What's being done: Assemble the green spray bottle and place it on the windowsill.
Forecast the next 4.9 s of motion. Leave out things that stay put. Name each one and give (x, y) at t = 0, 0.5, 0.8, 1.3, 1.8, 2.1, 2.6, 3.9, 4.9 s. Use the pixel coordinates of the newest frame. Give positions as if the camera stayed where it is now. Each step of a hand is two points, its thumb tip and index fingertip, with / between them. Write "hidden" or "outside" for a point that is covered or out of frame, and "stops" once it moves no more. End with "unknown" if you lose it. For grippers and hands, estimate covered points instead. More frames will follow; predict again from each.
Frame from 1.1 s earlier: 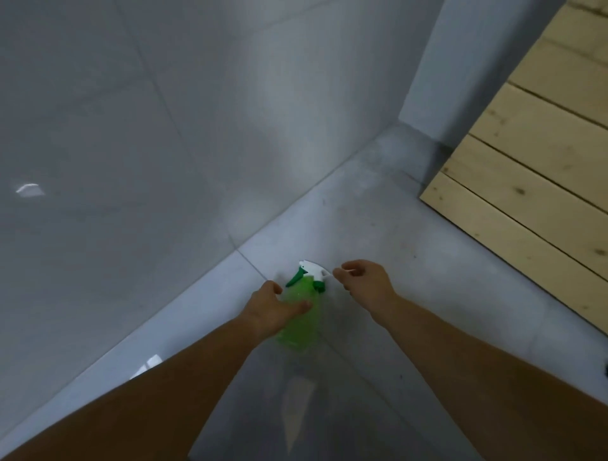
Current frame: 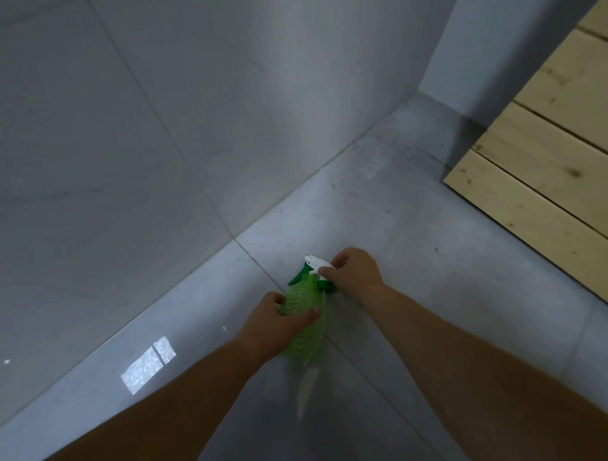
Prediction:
green ribbed bottle body: (304, 318) (324, 304) (390, 292) hidden hidden hidden hidden hidden hidden
white and green trigger spray head: (317, 270) (346, 239) (552, 65) hidden hidden hidden hidden hidden hidden
left hand: (318, 308)/(292, 302) (337, 299)/(313, 285) (408, 285)/(361, 235) unknown
right hand: (320, 269)/(332, 266) (350, 240)/(357, 237) (532, 91)/(527, 108) unknown

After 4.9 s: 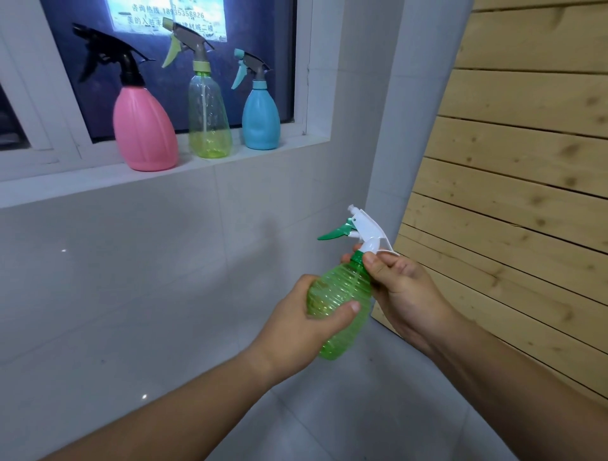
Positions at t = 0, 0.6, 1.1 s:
green ribbed bottle body: (340, 306) (255, 231) (61, 134)
white and green trigger spray head: (365, 233) (246, 139) (18, 28)
left hand: (356, 304)/(338, 290) (251, 226)/(252, 215) (64, 133)/(53, 120)
right hand: (364, 255)/(349, 253) (275, 238)/(274, 216) (80, 130)/(86, 114)

